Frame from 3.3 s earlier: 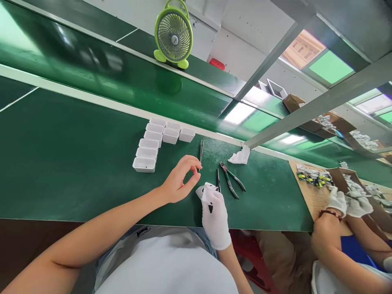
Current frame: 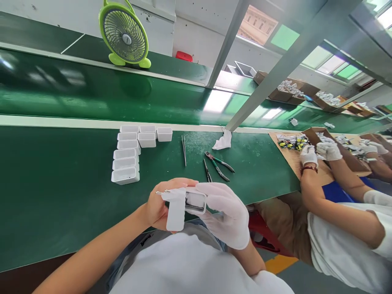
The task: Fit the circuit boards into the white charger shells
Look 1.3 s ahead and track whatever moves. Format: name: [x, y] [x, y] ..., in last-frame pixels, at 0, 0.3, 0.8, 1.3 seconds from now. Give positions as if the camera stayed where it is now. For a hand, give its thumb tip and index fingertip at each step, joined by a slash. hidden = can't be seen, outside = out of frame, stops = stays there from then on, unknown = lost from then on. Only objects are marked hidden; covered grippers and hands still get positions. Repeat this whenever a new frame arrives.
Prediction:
white charger shell with board and plug cap: [186, 204] [183, 206] [182, 205] [189, 190]
right hand: [197, 206]/[198, 202] [198, 209]/[190, 197] [187, 204]/[184, 193] [193, 198]/[191, 186]

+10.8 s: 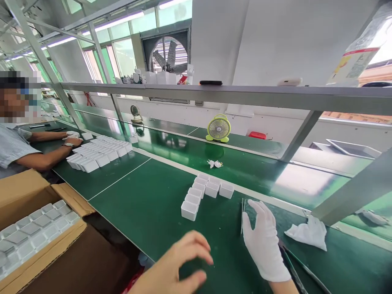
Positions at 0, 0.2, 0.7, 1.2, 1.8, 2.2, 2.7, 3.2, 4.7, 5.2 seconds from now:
white charger shell: [189, 211] [190, 210] [236, 218] [232, 218] [226, 223] [228, 226] [228, 228] [228, 214] [242, 197] [242, 203]
circuit board with wired plug cap: [374, 218] [374, 218] [374, 218] [374, 218] [374, 218] [292, 183] [266, 192] [252, 200] hidden hidden
right hand: [246, 214]/[249, 202] [247, 213]/[249, 201] [252, 212]/[250, 198] [252, 211]/[250, 199] [248, 203]/[246, 194] [268, 179]/[274, 176] [267, 181]/[270, 180] [251, 204]/[261, 208] unknown

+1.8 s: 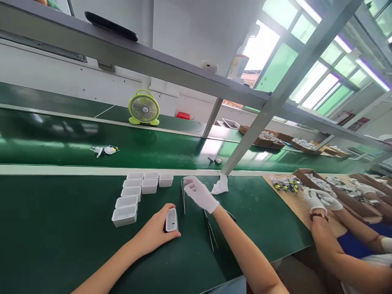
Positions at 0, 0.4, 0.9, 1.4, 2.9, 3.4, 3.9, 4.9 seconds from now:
white charger shell: [171, 220] [174, 220] [174, 223] [172, 211] [190, 208] [192, 216] [192, 215] [191, 232]
circuit board with wired plug cap: [216, 160] [212, 158] [198, 172] [190, 186] hidden hidden hidden [191, 223]
left hand: [180, 232]/[177, 209] [176, 238]/[179, 208] [176, 239]/[179, 207] [177, 221]/[172, 205] [179, 213]/[199, 182] [178, 219]/[200, 188] [183, 219]/[201, 187] [183, 239]/[191, 213]
right hand: [187, 188]/[184, 180] [197, 159]/[200, 155] [198, 161]/[199, 160] [189, 186]/[196, 186] unknown

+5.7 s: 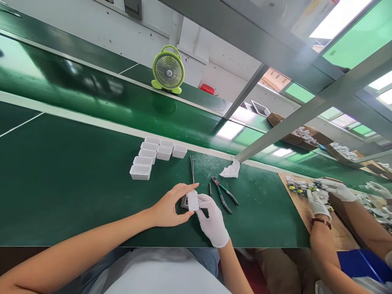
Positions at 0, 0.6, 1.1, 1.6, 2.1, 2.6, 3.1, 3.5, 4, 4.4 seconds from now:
white charger shell: [189, 203] [199, 205] [198, 208] [196, 211] [193, 214] [192, 217] [189, 214] stops
circuit board with wired plug cap: [192, 200] [210, 209] hidden hidden hidden [197, 193] [204, 203] [184, 215] [180, 220] [179, 220]
left hand: [190, 211]/[199, 186] [182, 194]/[184, 177] [175, 183]/[180, 173] [175, 186]/[181, 176] [186, 232]/[193, 196] [182, 229]/[191, 196] [184, 243]/[193, 193] [183, 246]/[190, 199] [180, 253]/[184, 202] [178, 253]/[181, 202]
right hand: [199, 207]/[197, 206] [205, 212]/[201, 207] unknown

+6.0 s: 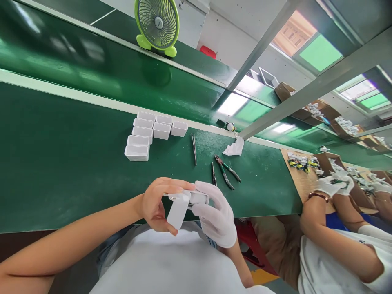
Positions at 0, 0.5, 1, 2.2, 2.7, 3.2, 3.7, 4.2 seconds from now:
white charger shell: [196, 199] [196, 202] [189, 196] [207, 190] [217, 159] [215, 114] [217, 103] [217, 103]
circuit board with wired plug cap: [182, 206] hidden hidden [199, 189] [206, 158] [213, 106] [219, 88] [219, 88]
left hand: [181, 243]/[184, 191] [183, 239]/[186, 190] [186, 232]/[190, 185] [179, 215]/[185, 178] [188, 186]/[187, 160] [179, 167]/[184, 153] [156, 144]/[153, 133] [153, 139]/[147, 132]
right hand: [202, 207]/[192, 211] [200, 205]/[191, 198] [198, 200]/[203, 190] [197, 197]/[187, 189] [208, 163]/[215, 143] [209, 115]/[211, 116] [210, 138]/[208, 136] [219, 146]/[209, 138]

